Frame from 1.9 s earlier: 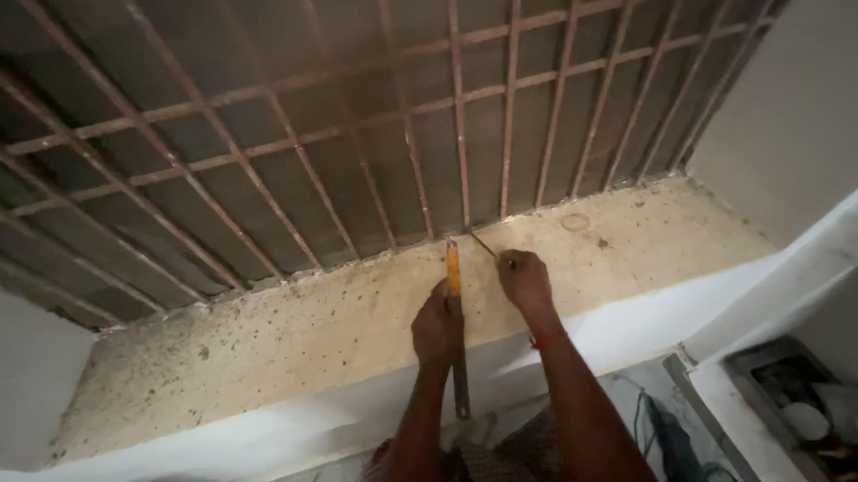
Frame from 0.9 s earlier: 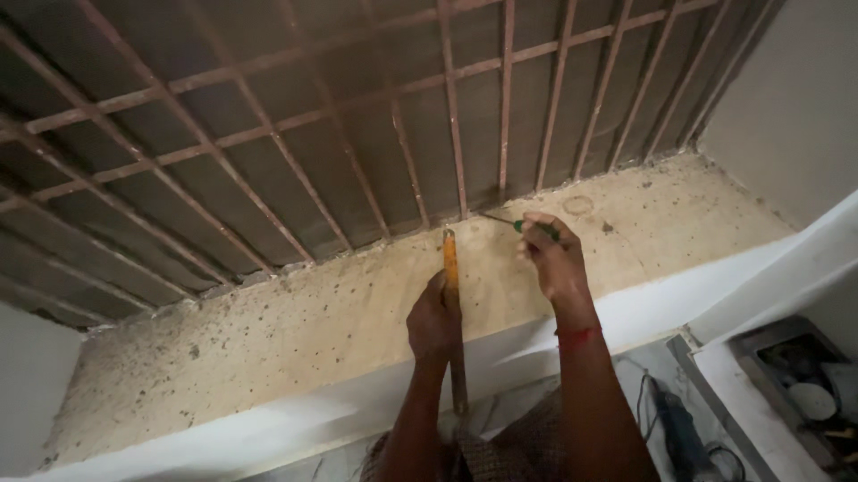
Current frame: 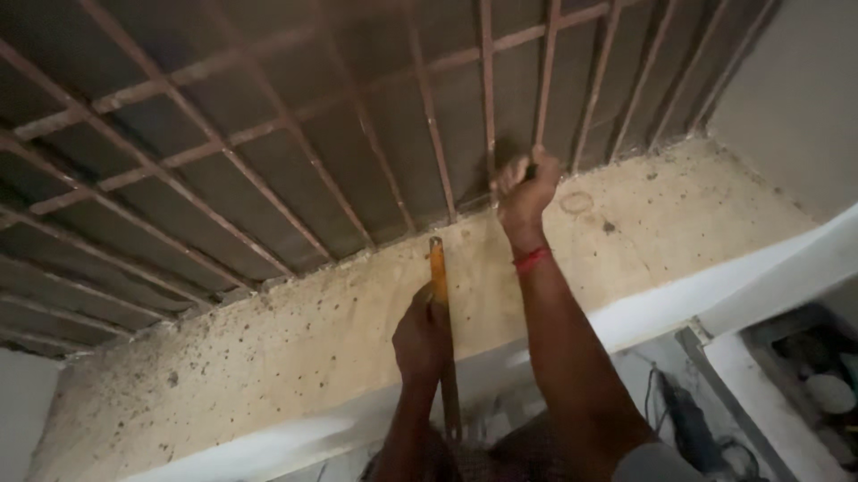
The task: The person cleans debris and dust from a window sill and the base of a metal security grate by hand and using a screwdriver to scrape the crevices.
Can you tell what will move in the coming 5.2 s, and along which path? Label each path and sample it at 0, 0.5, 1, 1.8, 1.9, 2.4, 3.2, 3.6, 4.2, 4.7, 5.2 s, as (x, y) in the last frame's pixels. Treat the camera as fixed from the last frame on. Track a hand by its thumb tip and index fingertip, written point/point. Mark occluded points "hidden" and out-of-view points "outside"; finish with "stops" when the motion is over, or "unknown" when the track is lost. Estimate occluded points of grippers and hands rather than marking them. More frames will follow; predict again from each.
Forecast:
green-handled screwdriver: (511, 183) (521, 184) (511, 202) (496, 246) (497, 248) (487, 255) (489, 250) (484, 255) (503, 253) (490, 232) (499, 243)
right hand: (546, 147)/(529, 176) (553, 149)/(539, 174) (557, 176)/(540, 195) (529, 247)/(511, 250) (519, 254)/(507, 255) (494, 263)/(492, 254) (497, 256)/(494, 249) (494, 266)/(492, 257) (501, 262)/(502, 253) (501, 246)/(500, 240) (501, 253)/(501, 251)

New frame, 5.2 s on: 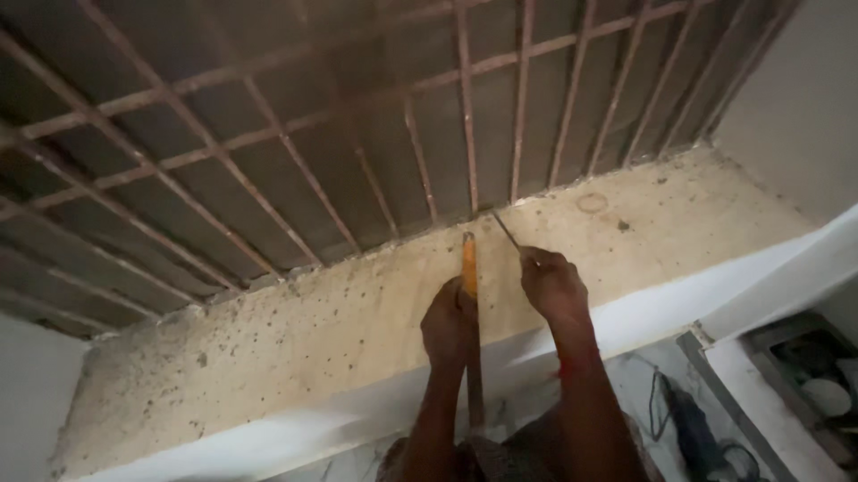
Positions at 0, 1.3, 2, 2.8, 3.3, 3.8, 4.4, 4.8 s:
green-handled screwdriver: (519, 249) (550, 254) (551, 240) (544, 241) (555, 255) (560, 263) (547, 235) (550, 230)
right hand: (522, 258)/(520, 256) (551, 270)/(549, 259) (555, 253)/(554, 249) (548, 253)/(548, 246) (560, 264)/(565, 266) (561, 274)/(568, 268) (552, 243)/(556, 241) (555, 237)/(561, 236)

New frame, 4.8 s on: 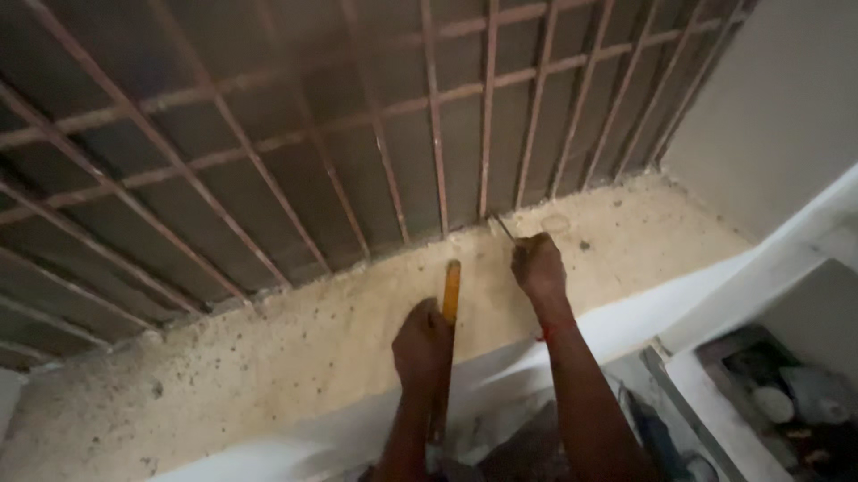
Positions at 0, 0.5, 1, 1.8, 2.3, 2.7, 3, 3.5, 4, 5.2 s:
green-handled screwdriver: (515, 241) (536, 251) (525, 238) (538, 252) (544, 251) (540, 250) (538, 251) (532, 206) (531, 190) (552, 244)
right hand: (520, 248)/(525, 247) (537, 260)/(540, 253) (528, 246)/(533, 247) (539, 255)/(541, 249) (542, 259)/(546, 254) (541, 258)/(543, 251) (547, 260)/(546, 245) (532, 181)/(527, 192) (535, 158)/(538, 179) (562, 250)/(555, 248)

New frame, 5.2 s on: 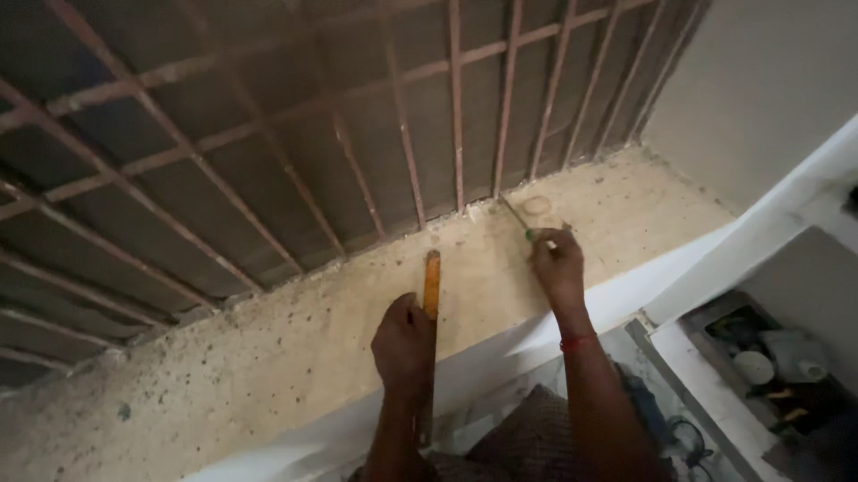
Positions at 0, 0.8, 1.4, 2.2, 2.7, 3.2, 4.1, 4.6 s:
green-handled screwdriver: (530, 232) (506, 231) (538, 225) (538, 219) (555, 233) (542, 217) (568, 203) (555, 202)
right hand: (540, 237)/(533, 236) (510, 248)/(508, 237) (540, 228)/(539, 220) (543, 225)/(539, 222) (552, 235)/(555, 229) (545, 227)/(544, 218) (567, 216)/(562, 215) (561, 214)/(558, 209)

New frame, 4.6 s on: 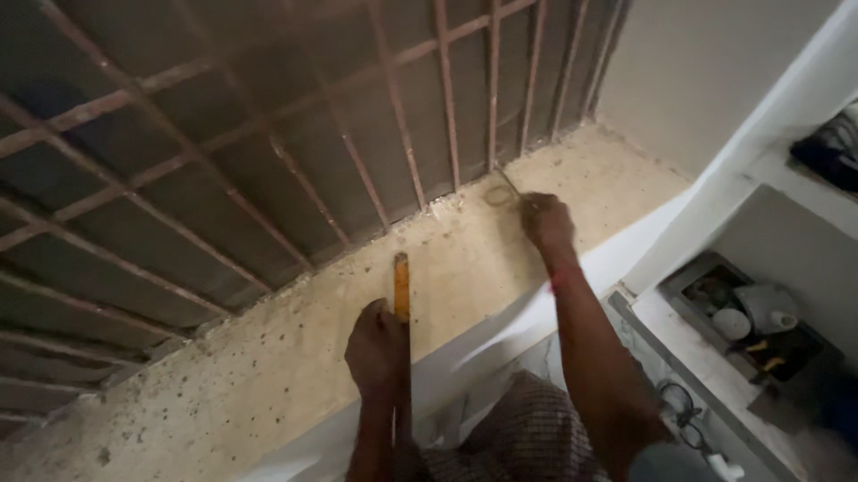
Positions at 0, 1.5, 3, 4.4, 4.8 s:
green-handled screwdriver: (521, 197) (570, 175) (562, 159) (595, 152) (597, 148)
left hand: (385, 311)/(382, 302) (611, 237)/(598, 214) (636, 198)/(637, 176) (679, 205)/(671, 187) (679, 209)/(668, 184)
right hand: (528, 209)/(525, 203) (578, 184)/(573, 185) (572, 172)/(575, 167) (600, 162)/(599, 161) (593, 161)/(595, 165)

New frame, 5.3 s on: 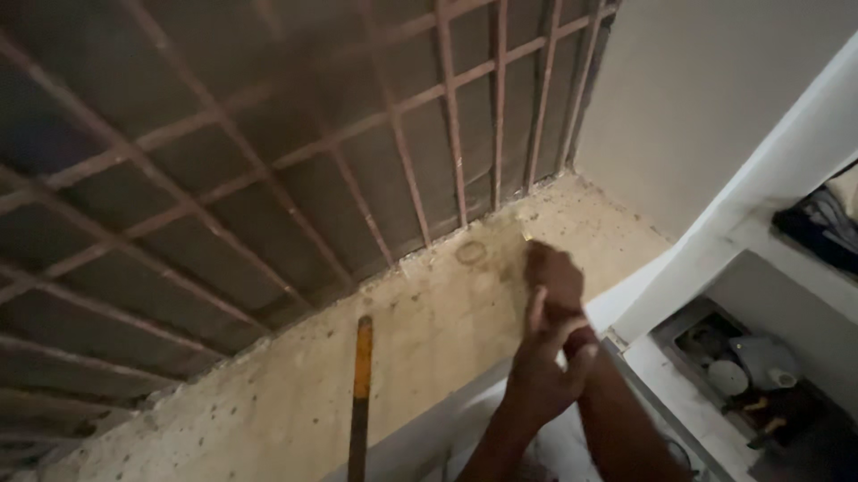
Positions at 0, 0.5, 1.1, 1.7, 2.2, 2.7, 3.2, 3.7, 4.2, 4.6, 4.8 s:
green-handled screwdriver: (530, 241) (494, 260) (470, 269) (415, 306) (391, 323) (383, 331) (383, 316) (355, 323) (375, 333) (374, 319) (362, 330)
flat orange and dark metal blade: (359, 418) (359, 418) (360, 418) (331, 421) (327, 430) (344, 401) (361, 383) stops
left hand: (588, 349)/(580, 321) (482, 407)/(472, 378) (374, 408)/(367, 391) (342, 420)/(330, 415) (327, 450)/(311, 438) (339, 417)/(337, 407) (361, 397)/(357, 400) (361, 393)/(359, 393) (353, 393)/(350, 391) (353, 399)/(349, 400) (357, 397)/(352, 398)
right hand: (528, 265)/(530, 265) (490, 277)/(491, 269) (468, 284)/(470, 276) (419, 328)/(419, 310) (401, 339)/(400, 323) (389, 347)/(386, 327) (385, 336)/(390, 328) (358, 334)/(360, 319) (371, 340)/(372, 331) (376, 320)/(374, 316) (364, 333)/(364, 324)

